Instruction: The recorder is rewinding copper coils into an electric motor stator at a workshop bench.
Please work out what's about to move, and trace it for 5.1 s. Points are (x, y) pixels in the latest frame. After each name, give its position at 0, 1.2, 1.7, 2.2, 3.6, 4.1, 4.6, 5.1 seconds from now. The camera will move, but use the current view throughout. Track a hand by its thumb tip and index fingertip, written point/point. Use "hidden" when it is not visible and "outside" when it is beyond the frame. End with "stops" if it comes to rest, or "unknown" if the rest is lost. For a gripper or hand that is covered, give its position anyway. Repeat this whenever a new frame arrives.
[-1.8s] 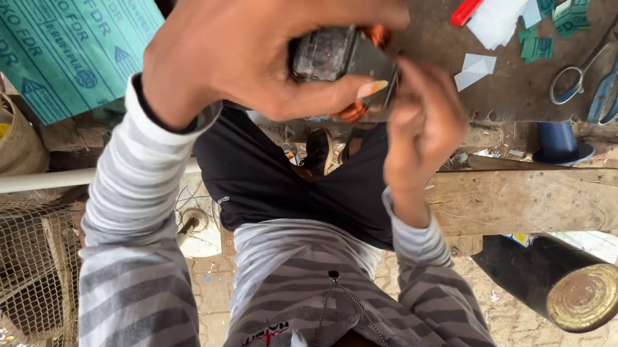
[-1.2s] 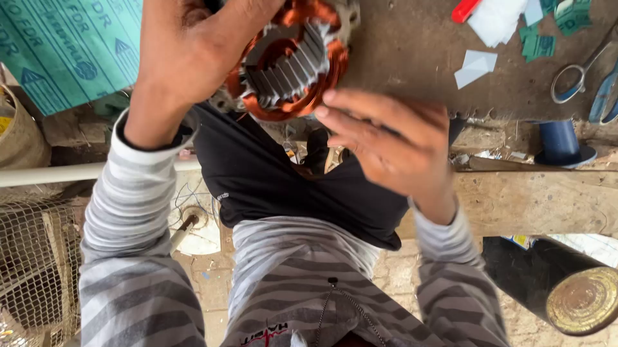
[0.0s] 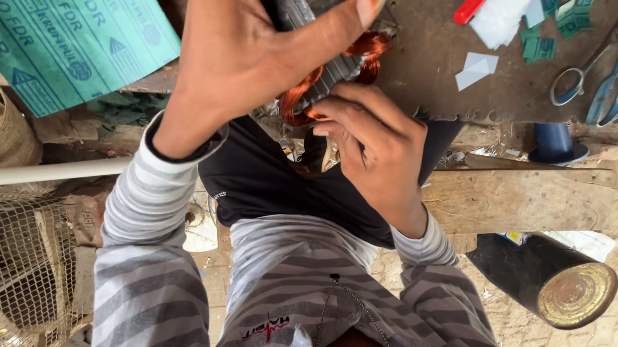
motor stator with copper windings: (323, 53) (337, 52) (325, 43) (324, 48) (332, 63) (326, 45) (385, 51) (369, 15)
right hand: (330, 113)/(320, 103) (325, 111)/(322, 109) (324, 111)/(314, 109) (316, 122)/(312, 113) (445, 115)/(420, 32) (301, 124)/(330, 103) (367, 125)/(384, 80) (354, 140)/(383, 31)

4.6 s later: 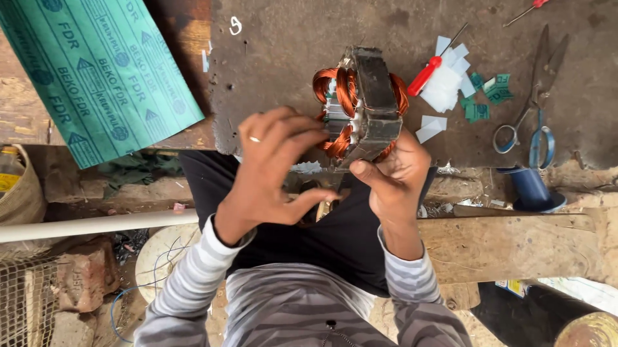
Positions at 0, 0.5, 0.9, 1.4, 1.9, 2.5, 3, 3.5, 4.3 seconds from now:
motor stator with copper windings: (362, 106) (348, 82) (351, 80) (326, 100) (336, 90) (346, 88) (317, 101) (301, 107) (286, 105)
red-handled screwdriver: (429, 71) (429, 71) (429, 71) (429, 71) (429, 71) (445, 102) (330, 180) (325, 188) (307, 155)
left hand: (338, 195)/(320, 134) (343, 161)/(315, 112) (355, 159)/(317, 113) (264, 129)/(290, 78) (351, 77)/(310, 23) (374, 106)/(358, 16) (329, 115)/(292, 25) (313, 123)/(277, 45) (294, 113)/(254, 33)
right hand: (353, 162)/(364, 127) (343, 173)/(360, 93) (336, 147)/(353, 112) (330, 160)/(340, 138) (409, 89)/(415, 75) (437, 104)/(452, 88) (336, 185)/(333, 167) (330, 188)/(321, 165) (305, 167)/(317, 144)

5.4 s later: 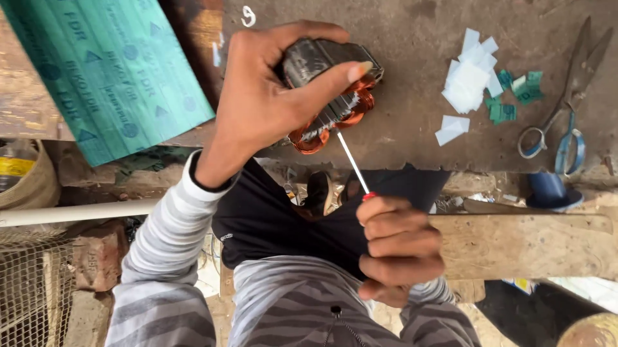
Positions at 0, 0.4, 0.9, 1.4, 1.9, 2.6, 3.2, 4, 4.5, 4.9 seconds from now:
motor stator with copper windings: (330, 89) (343, 87) (344, 88) (361, 90) (339, 87) (291, 134) (322, 132) (318, 112) (313, 96) (306, 86)
red-handled screwdriver: (368, 195) (370, 179) (365, 183) (354, 166) (344, 152) (439, 67) stops
left hand: (353, 65)/(343, 35) (377, 77)/(365, 42) (383, 86)/(366, 54) (391, 102)/(381, 65) (376, 93)/(363, 56) (287, 151)/(253, 86) (219, 142)/(235, 85) (325, 159)/(268, 96) (315, 110)/(289, 63) (278, 62)/(282, 37)
right hand: (361, 289)/(363, 256) (352, 264)/(364, 237) (333, 267)/(370, 244) (314, 219)/(354, 202) (317, 233)/(357, 220) (418, 129)/(432, 112) (442, 126)/(491, 109) (451, 38)/(449, 45) (314, 157)/(325, 142) (316, 143)/(322, 135)

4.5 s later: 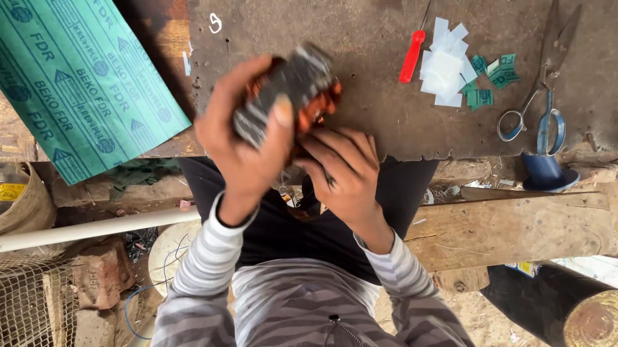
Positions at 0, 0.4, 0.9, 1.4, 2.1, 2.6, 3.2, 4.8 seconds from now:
motor stator with copper windings: (288, 96) (279, 87) (277, 87) (272, 85) (268, 79) (270, 81) (274, 90) (297, 120)
left hand: (288, 109)/(260, 66) (247, 66)/(250, 41) (256, 66)/(258, 45) (250, 61)/(253, 41) (239, 39)/(252, 27) (240, 52)/(249, 34) (243, 74)/(250, 53) (393, 256)/(387, 199)
right hand: (299, 157)/(307, 141) (300, 143)/(304, 134) (343, 121)/(343, 108) (318, 167)/(311, 167) (294, 138)/(290, 132) (304, 134)/(293, 131) (305, 138)/(300, 139) unknown

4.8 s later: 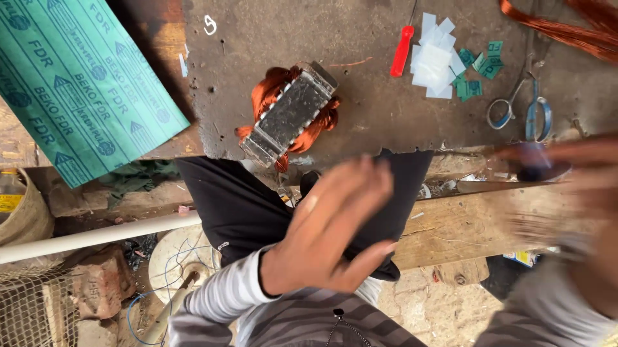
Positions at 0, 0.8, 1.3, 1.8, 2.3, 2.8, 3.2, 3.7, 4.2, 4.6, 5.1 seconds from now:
motor stator with copper windings: (290, 113) (290, 113) (290, 113) (290, 113) (290, 113) (307, 104) (314, 100) stops
loop-shaped copper wire coil: hidden (360, 168) (340, 189) (321, 209) (372, 216) (419, 180) (428, 120) (382, 98) (370, 96) (358, 95) (364, 92)
left hand: (392, 244)/(385, 187) (367, 170)/(360, 177) (358, 183)/(360, 163) (211, 189)/(231, 203) (314, 208)/(325, 206) (297, 163)/(246, 83) (250, 132)/(257, 123) (246, 134)/(246, 129) (256, 131)/(261, 117) (238, 128)/(229, 137) (248, 127)/(244, 129)

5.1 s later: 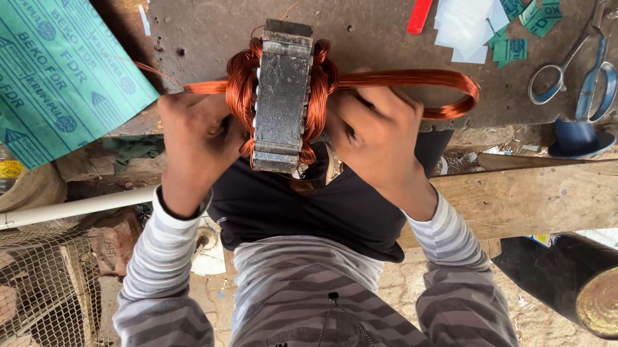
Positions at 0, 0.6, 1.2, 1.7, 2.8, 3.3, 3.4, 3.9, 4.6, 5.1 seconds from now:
loop-shaped copper wire coil: (352, 79) (353, 79) (359, 73) (357, 75) (356, 68) (361, 62) (358, 66) (345, 54) (341, 65) (330, 67)
left hand: (230, 117)/(224, 121) (228, 115)/(224, 120) (229, 114)/(242, 93) (227, 116)/(245, 93) (229, 110)/(244, 91) (228, 107)/(234, 88) (225, 108)/(230, 93) (209, 119)/(208, 102) (214, 112)/(220, 86) (190, 107)/(202, 78)
right hand: (336, 102)/(330, 98) (343, 103)/(342, 107) (348, 106)/(338, 106) (343, 109)/(341, 113) (335, 100)/(332, 99) (335, 87)/(331, 87) (330, 91)/(329, 88) (312, 102)/(331, 100) (320, 100)/(325, 106) (309, 98)/(313, 95)

